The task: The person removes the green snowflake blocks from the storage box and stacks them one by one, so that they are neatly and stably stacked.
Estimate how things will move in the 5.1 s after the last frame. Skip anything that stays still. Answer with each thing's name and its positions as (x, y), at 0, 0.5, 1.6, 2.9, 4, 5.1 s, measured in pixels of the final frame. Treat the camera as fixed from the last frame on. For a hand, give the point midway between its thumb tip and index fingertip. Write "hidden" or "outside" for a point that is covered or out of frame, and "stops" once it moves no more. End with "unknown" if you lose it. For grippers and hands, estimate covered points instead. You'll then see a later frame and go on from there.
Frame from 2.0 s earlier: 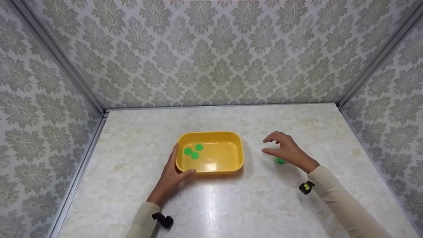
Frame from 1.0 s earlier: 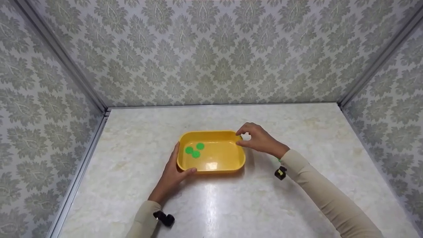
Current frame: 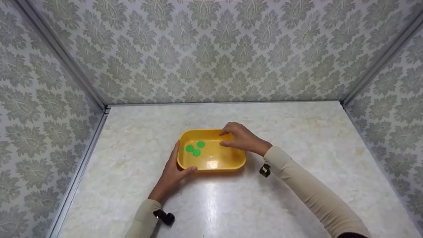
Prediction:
right hand: (216, 139) (207, 142) (196, 147) (193, 150) (194, 153) (195, 157)

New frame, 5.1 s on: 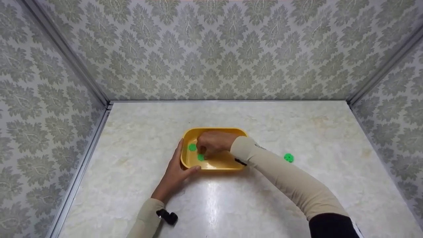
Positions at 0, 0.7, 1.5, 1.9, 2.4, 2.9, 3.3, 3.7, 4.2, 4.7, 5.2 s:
green snowflake block: (201, 157) (200, 158) (201, 152) (211, 146) (223, 143) (235, 142) (246, 144) (256, 144) (270, 146) (282, 152) (289, 157)
right hand: (198, 155) (196, 155) (198, 148) (208, 143) (221, 141) (233, 140) (245, 141) (254, 141) (269, 143) (280, 149) (287, 153)

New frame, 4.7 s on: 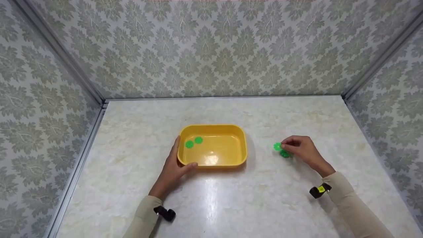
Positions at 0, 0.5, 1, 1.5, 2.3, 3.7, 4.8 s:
green snowflake block: (278, 147) (285, 152) stops
right hand: (276, 144) (283, 148) (284, 148) (284, 148) (284, 144) (246, 133) (220, 132)

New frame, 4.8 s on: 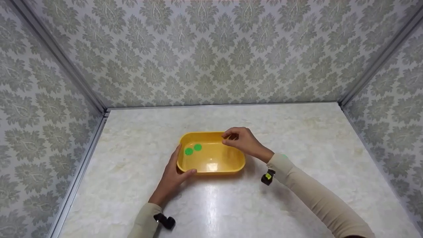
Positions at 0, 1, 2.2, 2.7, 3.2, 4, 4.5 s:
green snowflake block: (198, 147) (198, 147) (198, 147) (198, 147) (199, 153) (197, 157) (197, 158)
right hand: (218, 139) (203, 143) (194, 142) (195, 148) (196, 152) (197, 154) (193, 158)

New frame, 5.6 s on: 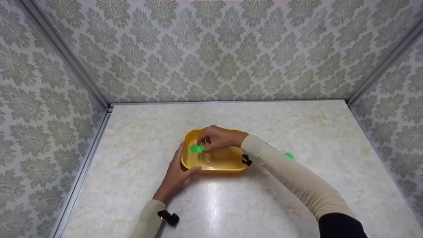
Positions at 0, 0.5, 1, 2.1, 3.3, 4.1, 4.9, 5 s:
green snowflake block: (200, 149) (210, 147) (223, 144) (247, 140) (275, 146) (287, 154) stops
right hand: (197, 148) (206, 147) (219, 145) (243, 141) (270, 147) (281, 153) (283, 155) (283, 155)

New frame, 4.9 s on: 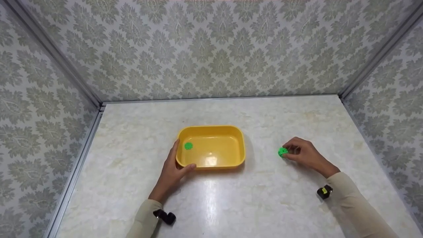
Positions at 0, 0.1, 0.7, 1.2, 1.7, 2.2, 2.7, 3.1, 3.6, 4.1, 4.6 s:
right hand: (278, 151) (278, 151) (279, 152) (278, 147) (265, 143) (252, 139) (239, 138) (229, 139) (218, 141) (207, 139) (199, 139)

